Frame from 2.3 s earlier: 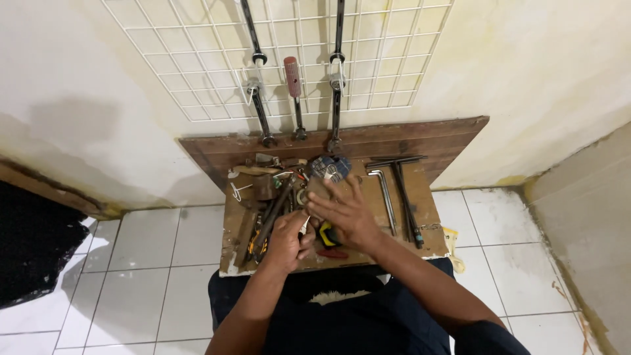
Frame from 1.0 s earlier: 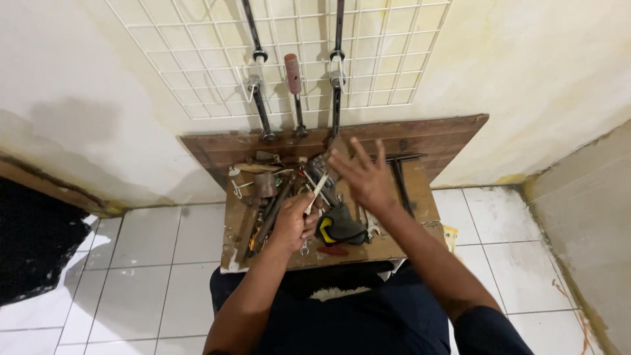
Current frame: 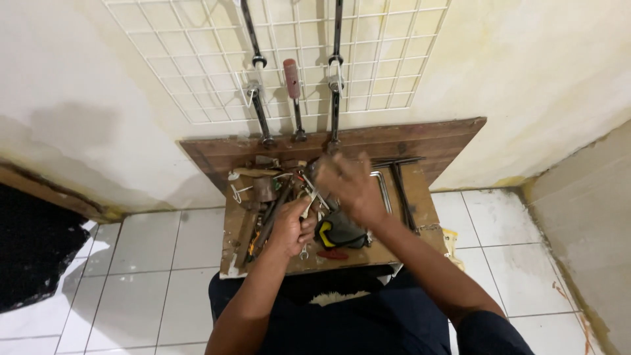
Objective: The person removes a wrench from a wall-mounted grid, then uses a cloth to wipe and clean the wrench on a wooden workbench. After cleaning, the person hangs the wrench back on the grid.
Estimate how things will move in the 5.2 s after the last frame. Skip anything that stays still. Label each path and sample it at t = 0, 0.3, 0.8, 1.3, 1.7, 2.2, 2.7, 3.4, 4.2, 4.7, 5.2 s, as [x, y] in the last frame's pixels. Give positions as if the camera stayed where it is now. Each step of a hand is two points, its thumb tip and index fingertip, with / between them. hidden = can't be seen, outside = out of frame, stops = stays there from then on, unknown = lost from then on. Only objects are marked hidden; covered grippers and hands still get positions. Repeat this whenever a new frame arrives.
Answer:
silver combination wrench: [312, 201] [312, 201] [317, 198] [309, 194] [311, 181] [307, 168] [323, 186] [325, 187] [313, 192] [310, 183] [316, 191]
small brown piece of sandpaper: [323, 170] [326, 169] [356, 160] [341, 185] [341, 188] [336, 200] [324, 167] [341, 150] [317, 173] [319, 169] [326, 155]
left hand: [309, 196]/[314, 209] [310, 199]/[314, 212] [307, 202]/[306, 214] [298, 179]/[291, 190] [315, 176]/[281, 164] [307, 179]/[317, 179] [320, 198]/[328, 203] [319, 201]/[329, 206] [310, 205]/[318, 212] [312, 200]/[319, 202] [312, 204]/[317, 204]
right hand: [337, 184]/[317, 173] [338, 185]/[318, 174] [361, 165]/[349, 150] [343, 192]/[345, 192] [340, 186]/[340, 187] [342, 199]/[339, 196] [343, 186]/[324, 173] [348, 176]/[332, 161] [333, 193]/[315, 181] [332, 192]/[315, 177] [331, 184]/[318, 162]

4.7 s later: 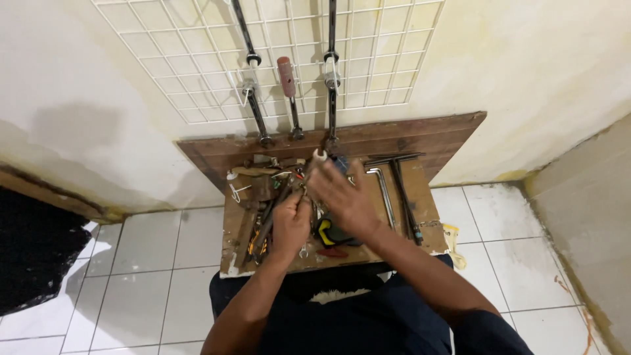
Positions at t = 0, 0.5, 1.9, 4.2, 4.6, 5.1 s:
silver combination wrench: [307, 184] [313, 192] [309, 198] [310, 202] [316, 199] [316, 197]
small brown piece of sandpaper: [315, 170] [323, 156] [316, 169] [320, 181] [328, 162] [326, 163]
left hand: [309, 201]/[316, 203] [309, 206]/[314, 205] [308, 208]/[315, 214] [309, 206]/[316, 218] [313, 212]/[308, 209] [313, 212]/[307, 209]
right hand: [330, 193]/[312, 178] [328, 184]/[315, 163] [331, 186]/[315, 173] [326, 194]/[309, 180] [338, 176]/[313, 172] [346, 167]/[326, 157]

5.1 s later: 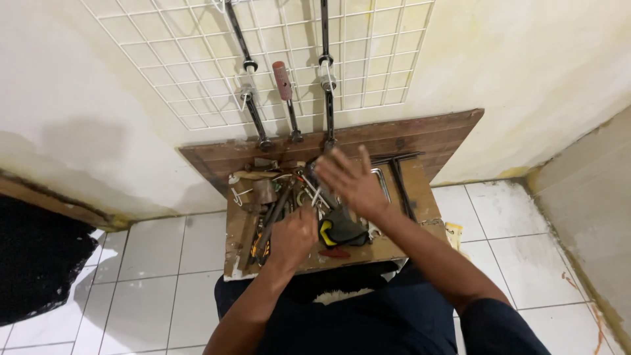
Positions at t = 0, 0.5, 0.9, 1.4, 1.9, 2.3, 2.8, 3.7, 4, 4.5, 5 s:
silver combination wrench: [317, 197] [316, 204] [317, 199] [312, 200] [310, 184] [316, 180] [324, 192] [318, 197] [328, 214] [275, 233] [267, 239]
small brown piece of sandpaper: [324, 163] [324, 175] [332, 165] [322, 179] [350, 172] [332, 187] [334, 179] [330, 191] [338, 193] [386, 211] [361, 213]
left hand: [314, 211]/[307, 209] [312, 216]/[308, 213] [309, 201]/[310, 208] [311, 208]/[320, 219] [302, 202]/[313, 205] [310, 194]/[318, 199] [320, 203]/[328, 208] [314, 206]/[322, 217] [324, 220]/[327, 232] [272, 241]/[280, 246] [265, 246]/[272, 246]
right hand: [345, 166]/[324, 157] [331, 191]/[316, 180] [342, 186]/[320, 174] [329, 197]/[311, 183] [352, 181]/[347, 167] [336, 185]/[325, 191] [328, 178]/[327, 190] [323, 192]/[323, 202] [340, 181]/[338, 192] [384, 214]/[385, 212] [368, 218]/[367, 203]

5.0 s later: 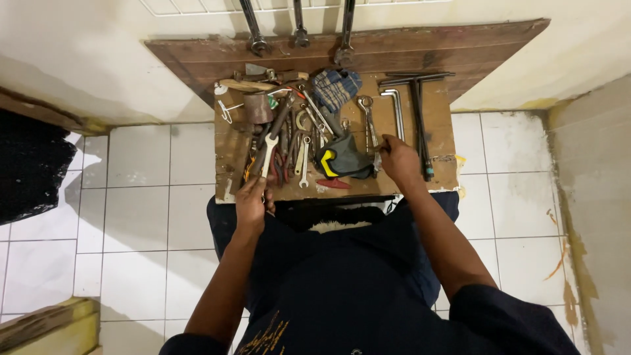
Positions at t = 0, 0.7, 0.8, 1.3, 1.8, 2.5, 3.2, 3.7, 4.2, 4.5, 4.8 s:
silver combination wrench: [265, 170] [284, 147] [298, 137] [332, 139] [324, 156] [316, 174] [334, 176] [340, 166] [342, 179] [334, 145] [337, 170]
grey and yellow cloth: [343, 159] [357, 145] [340, 165] [327, 186] [376, 147] [325, 209] [360, 181] [365, 173] [352, 173] [364, 168] [355, 177]
left hand: [263, 178]/[271, 178] [281, 161]/[289, 162] [292, 158]/[301, 160] [318, 170]/[322, 163] [311, 177]/[311, 181] [312, 149]/[317, 158] [333, 184]/[334, 197] [332, 182]/[334, 191] [334, 188]/[337, 200] [322, 171]/[332, 182] [327, 180]/[332, 191]
right hand: [383, 152]/[384, 134] [367, 142]/[363, 141] [355, 153]/[348, 157] [332, 141]/[329, 139] [369, 125]/[363, 123] [322, 194]/[329, 198] [365, 143]/[361, 154] [380, 119]/[366, 131] [362, 129]/[356, 143] [402, 113]/[368, 110] [365, 131]/[357, 140]

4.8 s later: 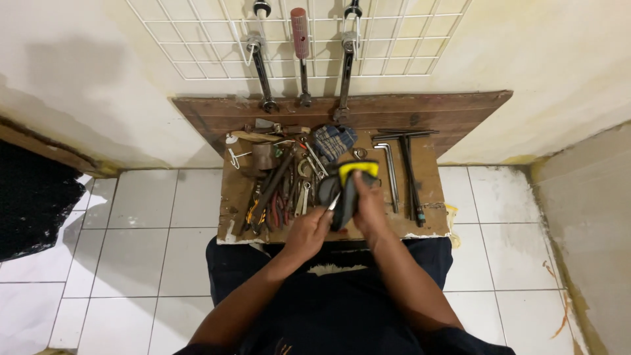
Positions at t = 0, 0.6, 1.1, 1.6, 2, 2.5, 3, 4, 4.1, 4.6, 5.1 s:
silver combination wrench: [334, 202] [331, 199] [318, 176] [325, 177] [283, 148] [335, 185] [329, 178] [320, 170] [321, 159] [302, 165] [322, 166]
grey and yellow cloth: [348, 191] [346, 189] [353, 175] [339, 193] [330, 233] [352, 181] [336, 194] [332, 188] [327, 193] [351, 201] [348, 197]
left hand: [326, 211]/[330, 221] [327, 207]/[329, 217] [314, 199]/[319, 211] [331, 170]/[332, 175] [281, 133]/[294, 136] [332, 196]/[329, 188] [325, 189]/[327, 205] [320, 162]/[333, 156] [321, 163]/[332, 158] [301, 164]/[307, 167] [345, 186]/[332, 183]
right hand: [357, 168]/[351, 177] [344, 168]/[344, 179] [373, 155]/[364, 159] [329, 188]/[328, 188] [324, 225]/[330, 228] [337, 170]/[342, 178] [327, 191]/[329, 192] [331, 184]/[328, 195] [319, 197]/[323, 196] [351, 179]/[351, 184] [368, 166]/[351, 170]

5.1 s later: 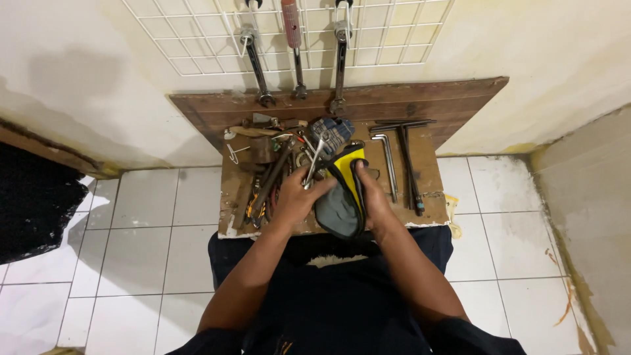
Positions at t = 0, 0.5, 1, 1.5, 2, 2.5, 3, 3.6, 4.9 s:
silver combination wrench: [314, 163] [324, 165] [323, 164] [317, 162] [315, 153] [306, 148] [316, 167] [332, 152] [364, 154]
grey and yellow cloth: [341, 193] [339, 194] [347, 194] [343, 187] [321, 206] [341, 183] [355, 183] [338, 210] [341, 190]
left hand: [338, 182]/[325, 179] [334, 196]/[325, 173] [327, 184]/[325, 170] [328, 187]/[318, 164] [320, 182]/[313, 156] [315, 178]/[308, 152] [322, 203]/[318, 172] [333, 178]/[334, 161] [341, 189]/[340, 195]
right hand: [361, 161]/[345, 166] [363, 175]/[353, 170] [354, 190]/[352, 170] [396, 169]/[356, 158] [335, 209]/[333, 195] [359, 178]/[360, 157] [400, 149]/[394, 131] [341, 200]/[342, 187] [353, 170]/[349, 170]

